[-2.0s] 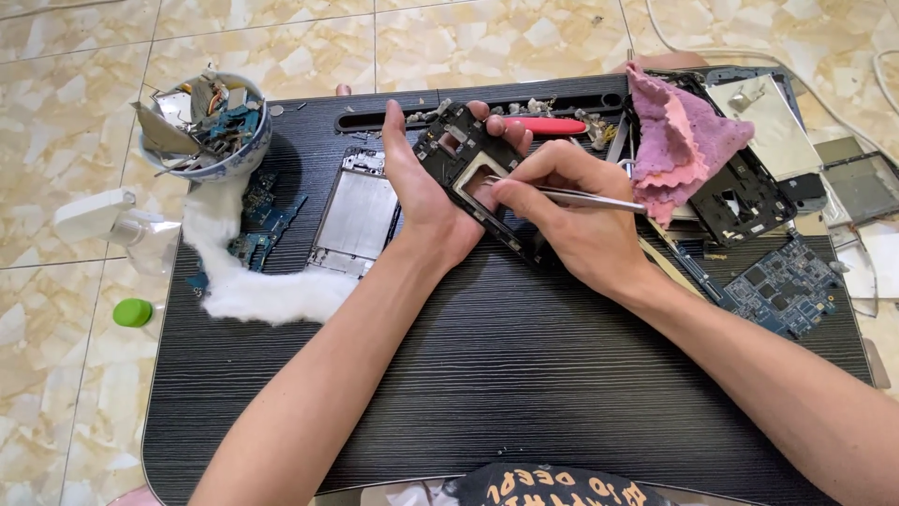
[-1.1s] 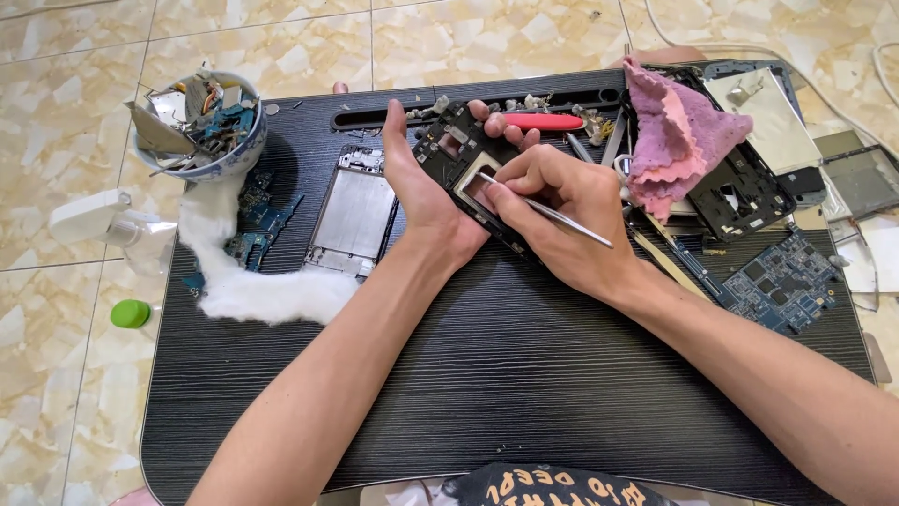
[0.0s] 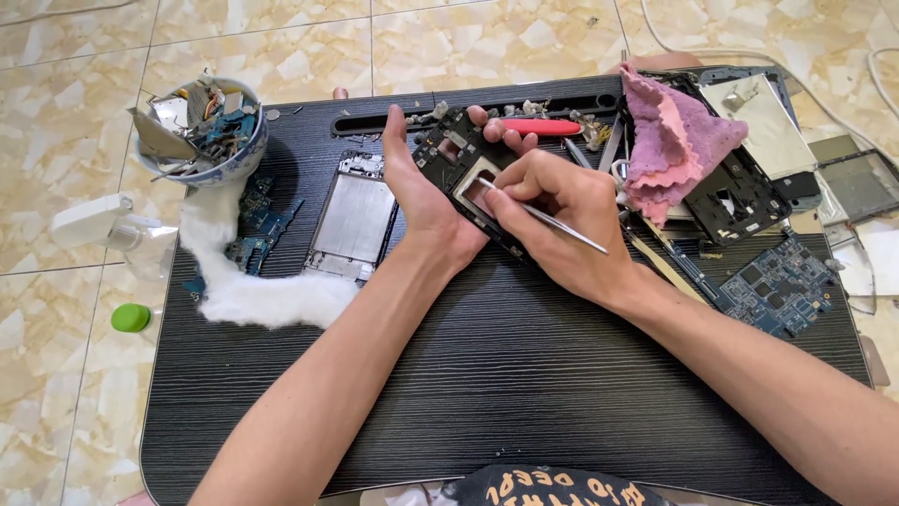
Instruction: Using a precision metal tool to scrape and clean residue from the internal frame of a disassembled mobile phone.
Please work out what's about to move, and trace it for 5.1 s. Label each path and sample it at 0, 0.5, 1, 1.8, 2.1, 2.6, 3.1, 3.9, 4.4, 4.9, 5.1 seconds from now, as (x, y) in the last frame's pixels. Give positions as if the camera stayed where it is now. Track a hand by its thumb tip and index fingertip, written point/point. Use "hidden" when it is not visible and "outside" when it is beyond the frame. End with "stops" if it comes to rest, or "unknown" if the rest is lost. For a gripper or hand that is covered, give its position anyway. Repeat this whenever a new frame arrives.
metal tweezers: (544, 216) (542, 218) (547, 211) (540, 219) (544, 214) (534, 230) (540, 215) (527, 231) (538, 207) (522, 230) (521, 228)
right hand: (497, 197)/(509, 206) (493, 200)/(510, 212) (499, 192)/(514, 202) (490, 204)/(513, 213) (495, 195)/(514, 207) (490, 211)/(508, 219) (487, 197)/(516, 210) (475, 214)/(489, 226) (489, 192)/(510, 203) (475, 212)/(495, 223) (472, 213)/(490, 222)

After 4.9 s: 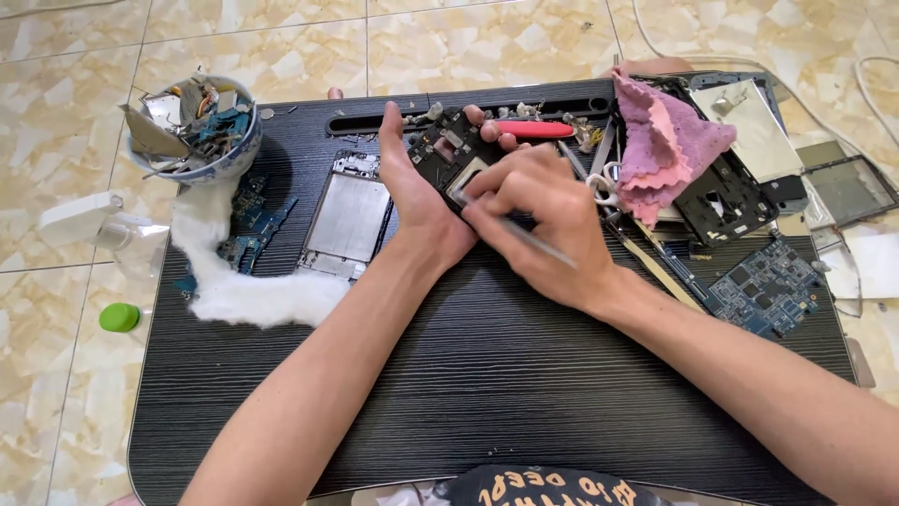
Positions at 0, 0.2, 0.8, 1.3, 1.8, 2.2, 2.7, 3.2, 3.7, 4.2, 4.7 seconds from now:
black plastic phone midframe: (476, 188) (474, 189) (477, 190) (478, 190) (479, 192) (479, 191) (479, 193) (479, 191) (482, 194) (483, 209) (486, 217)
metal tweezers: (518, 231) (518, 228) (520, 226) (523, 219) (527, 215) (531, 214) (519, 228) (519, 227) (531, 213) (522, 218) (522, 220)
left hand: (389, 107)/(463, 117) (387, 107)/(462, 115) (393, 103)/(483, 107) (397, 99)/(485, 106) (401, 99)/(489, 109) (403, 101)/(490, 106) (403, 100)/(487, 106) (400, 101)/(488, 104) (402, 99)/(491, 105) (422, 91)/(514, 122) (436, 92)/(528, 136)

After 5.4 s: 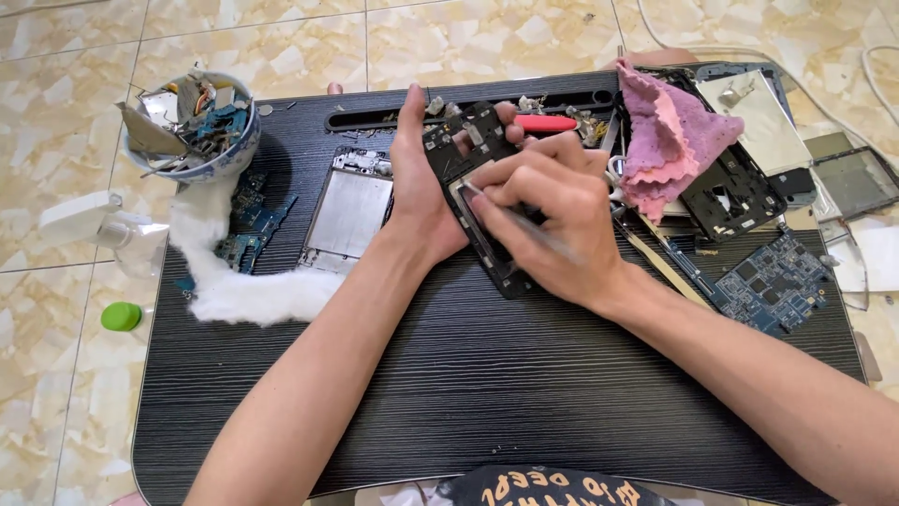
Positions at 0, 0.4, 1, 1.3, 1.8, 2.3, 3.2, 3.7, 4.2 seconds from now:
black plastic phone midframe: (487, 197) (481, 186) (480, 184) (480, 184) (481, 185) (480, 179) (477, 185) stops
metal tweezers: (523, 222) (523, 228) (530, 221) (529, 222) (530, 224) (554, 204) (550, 182) (527, 197) (525, 211)
left hand: (415, 88)/(501, 107) (395, 92)/(480, 104) (397, 95)/(470, 103) (395, 96)/(472, 105) (396, 97)/(472, 104) (391, 95)/(468, 106) (391, 94)/(470, 106) (391, 83)/(484, 93) (391, 93)/(470, 101)
right hand: (475, 201)/(494, 217) (477, 206)/(492, 215) (483, 203)/(497, 207) (485, 202)/(507, 212) (485, 202)/(504, 210) (488, 194)/(503, 195) (502, 182)/(516, 177) (485, 210)/(495, 189) (480, 198)/(499, 207)

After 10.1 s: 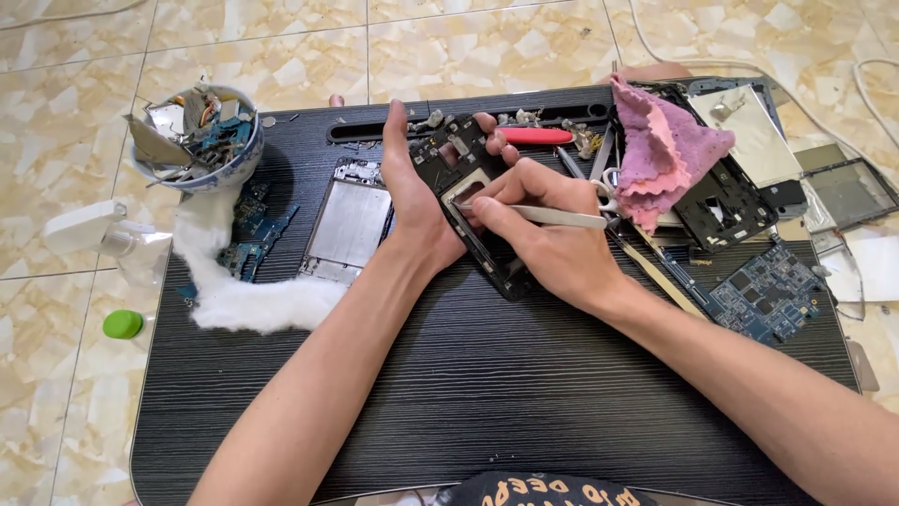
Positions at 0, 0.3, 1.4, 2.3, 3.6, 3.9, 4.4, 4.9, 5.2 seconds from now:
black plastic phone midframe: (476, 204) (477, 203) (480, 203) (478, 205) (479, 206) (480, 205) (481, 208) (480, 210) (483, 222)
metal tweezers: (532, 214) (535, 211) (541, 207) (533, 216) (538, 206) (540, 205) (538, 208) (537, 209) (521, 233)
left hand: (391, 102)/(476, 117) (393, 102)/(478, 118) (398, 101)/(483, 116) (399, 104)/(480, 119) (396, 103)/(481, 118) (397, 100)/(484, 116) (402, 102)/(487, 121) (405, 98)/(493, 122) (426, 96)/(517, 134)
right hand: (482, 200)/(491, 211) (482, 204)/(492, 214) (488, 197)/(497, 209) (484, 210)/(486, 211) (483, 201)/(491, 211) (485, 197)/(500, 212) (486, 200)/(493, 214) (487, 201)/(494, 216) (478, 222)/(490, 225)

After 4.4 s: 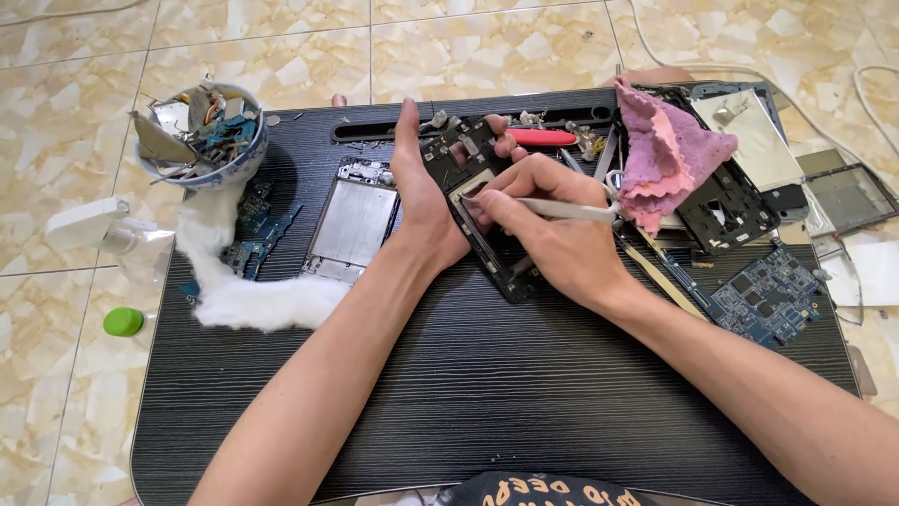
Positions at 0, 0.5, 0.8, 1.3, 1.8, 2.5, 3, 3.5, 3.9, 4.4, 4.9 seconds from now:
black plastic phone midframe: (483, 207) (483, 208) (486, 221) (491, 217) (491, 217) (494, 219) stops
metal tweezers: (541, 207) (540, 207) (525, 231) (532, 217) (538, 213) (538, 195) (536, 201) (538, 194) (530, 206) stops
left hand: (405, 99)/(490, 120) (408, 96)/(497, 120) (429, 94)/(520, 133) (438, 100)/(542, 125) (456, 103)/(554, 132) (446, 102)/(549, 133) (449, 102)/(552, 133) (452, 100)/(552, 134) (450, 105)/(547, 131) (454, 107)/(552, 138) (455, 107)/(554, 140)
right hand: (489, 198)/(495, 212) (490, 199)/(497, 214) (482, 220)/(493, 223) (488, 207)/(498, 204) (490, 204)/(498, 207) (491, 200)/(486, 197) stops

